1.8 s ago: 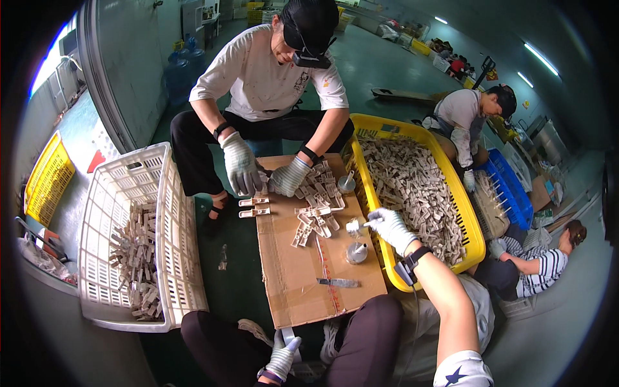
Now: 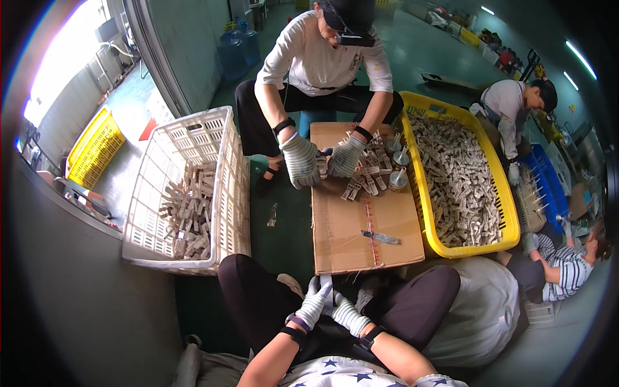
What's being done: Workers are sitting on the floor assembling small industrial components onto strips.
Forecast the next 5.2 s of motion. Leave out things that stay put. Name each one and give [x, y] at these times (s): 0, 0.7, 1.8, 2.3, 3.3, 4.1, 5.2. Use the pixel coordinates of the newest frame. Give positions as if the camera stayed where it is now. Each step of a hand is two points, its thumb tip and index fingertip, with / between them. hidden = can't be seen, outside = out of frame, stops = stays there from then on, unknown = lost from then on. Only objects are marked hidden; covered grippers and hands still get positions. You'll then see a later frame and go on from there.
roll of white tape: [326, 293] [323, 303] [320, 309] [322, 305] [325, 306] [330, 318] [339, 276]
flat metal blade: [381, 237] [381, 237] hidden [381, 253] hidden [320, 265] [381, 232]
left hand: [331, 283]/[320, 276] [326, 298]/[331, 279] [324, 299]/[327, 286] [324, 297]/[325, 283] [327, 296]/[326, 283] [333, 305]/[331, 294] [323, 255]/[331, 239]
right hand: [327, 299]/[324, 292] [320, 298]/[318, 298] [383, 257]/[382, 251] [391, 257]/[391, 252] [343, 279]/[338, 272] [335, 276]/[330, 272] [346, 295]/[333, 288]

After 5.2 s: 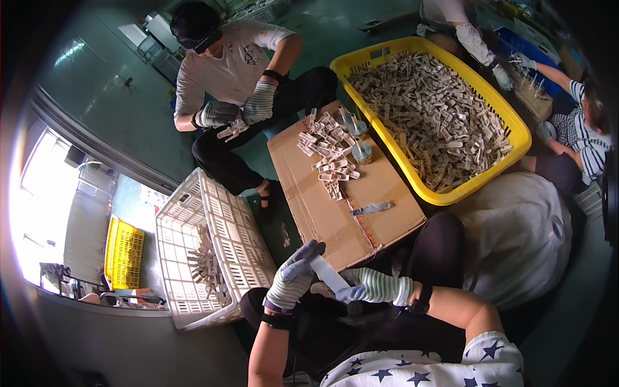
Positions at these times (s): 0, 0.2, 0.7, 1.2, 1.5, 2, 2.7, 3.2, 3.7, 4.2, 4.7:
roll of white tape: [330, 277] [318, 268] [304, 233] [309, 252] [312, 249] [307, 230] [339, 296] stops
left hand: [307, 263]/[313, 244] [303, 245]/[307, 232] [291, 213]/[278, 198] [271, 176]/[272, 179] [271, 176]/[271, 179] [270, 168]/[262, 176] [315, 272]/[313, 269] [322, 271]/[321, 267] [319, 274]/[326, 272] [302, 275]/[314, 273] [297, 280]/[312, 281]
right hand: [338, 295]/[328, 290] [324, 293]/[317, 282] [303, 256]/[301, 252] [317, 272]/[318, 284] [312, 265]/[311, 279] [312, 255]/[306, 259] [334, 299]/[332, 299] [333, 300]/[328, 298] [334, 291]/[330, 290] [455, 252]/[460, 239] [435, 273]/[435, 273]

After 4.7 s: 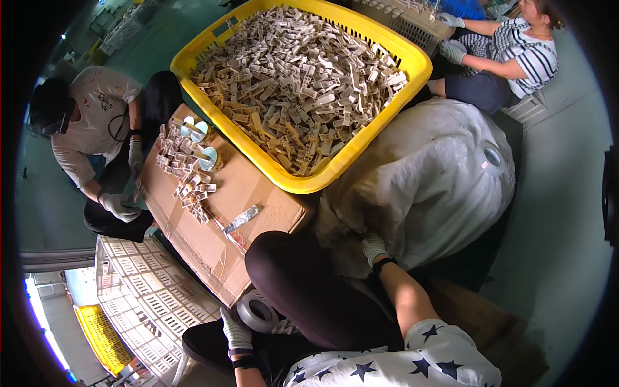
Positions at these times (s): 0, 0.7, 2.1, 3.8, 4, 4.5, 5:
bunch of stemmed metal cylinders: hidden hidden hidden [431, 318] [405, 345] [469, 331] outside
left hand: [220, 307]/[236, 298] [215, 313]/[234, 306] [219, 309]/[235, 302] [230, 294]/[239, 289] stops
right hand: [363, 235]/[365, 234] [356, 229]/[358, 226] [372, 247]/[374, 241] [439, 298]/[433, 284] [404, 327]/[399, 306] [490, 309]/[495, 283] unknown

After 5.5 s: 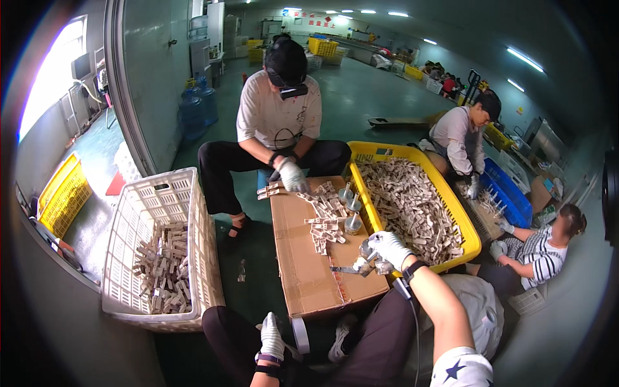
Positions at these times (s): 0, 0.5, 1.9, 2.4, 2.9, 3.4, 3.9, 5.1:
bunch of stemmed metal cylinders: [368, 260] [363, 250] [362, 243] [353, 241] stops
left hand: [269, 314]/[274, 315] [272, 318]/[272, 318] [269, 317]/[272, 318] [269, 317]/[273, 319] [269, 318]/[272, 321] [276, 316]/[284, 323] [275, 311]/[283, 313] [268, 319]/[277, 319]
right hand: [369, 243]/[369, 243] [366, 239]/[368, 226] [368, 243]/[374, 236] [351, 258]/[373, 237] [356, 252]/[364, 237] [368, 228]/[365, 228] [352, 192]/[348, 200] [399, 261]/[408, 242]

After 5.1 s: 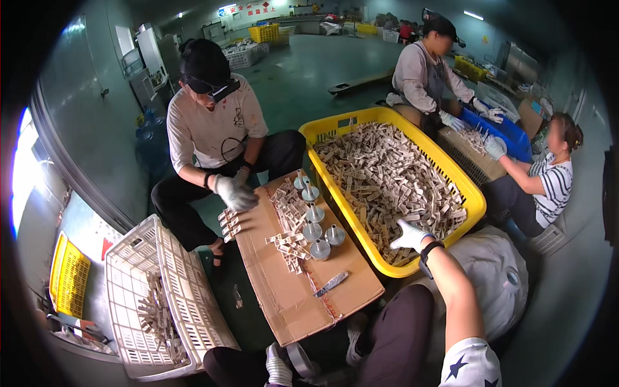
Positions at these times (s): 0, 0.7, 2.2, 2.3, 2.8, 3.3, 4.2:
handful of beige plastic clips: hidden [374, 208] [277, 204] [293, 198] [288, 217] stops
left hand: [268, 347]/[277, 342] [268, 349]/[279, 347] [267, 351]/[279, 347] [272, 347]/[281, 339] [285, 351]/[291, 344] [284, 353]/[294, 347] [273, 348]/[289, 346]
right hand: [390, 245]/[396, 219] [366, 225]/[367, 208] [275, 214]/[274, 201] [296, 206]/[292, 193] [283, 217]/[295, 189] [275, 254]/[271, 239] [305, 366]/[314, 345]

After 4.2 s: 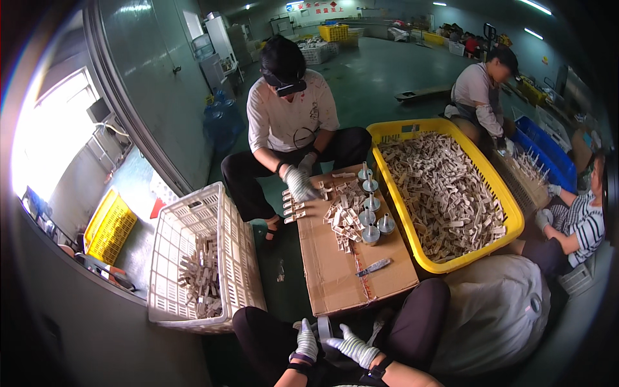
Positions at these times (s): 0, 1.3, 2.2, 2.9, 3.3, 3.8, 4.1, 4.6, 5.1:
left hand: [303, 318]/[318, 321] [293, 307]/[287, 302] [220, 306]/[217, 308] [214, 301]/[215, 304] [214, 302]/[215, 305] [213, 302]/[213, 305] stops
right hand: [327, 341]/[341, 325] [319, 345]/[316, 336] [323, 347]/[322, 341] [324, 347]/[323, 343] [324, 346]/[323, 343] [320, 344]/[319, 343] [323, 347]/[321, 346] [325, 346]/[324, 340] [325, 348]/[325, 341]

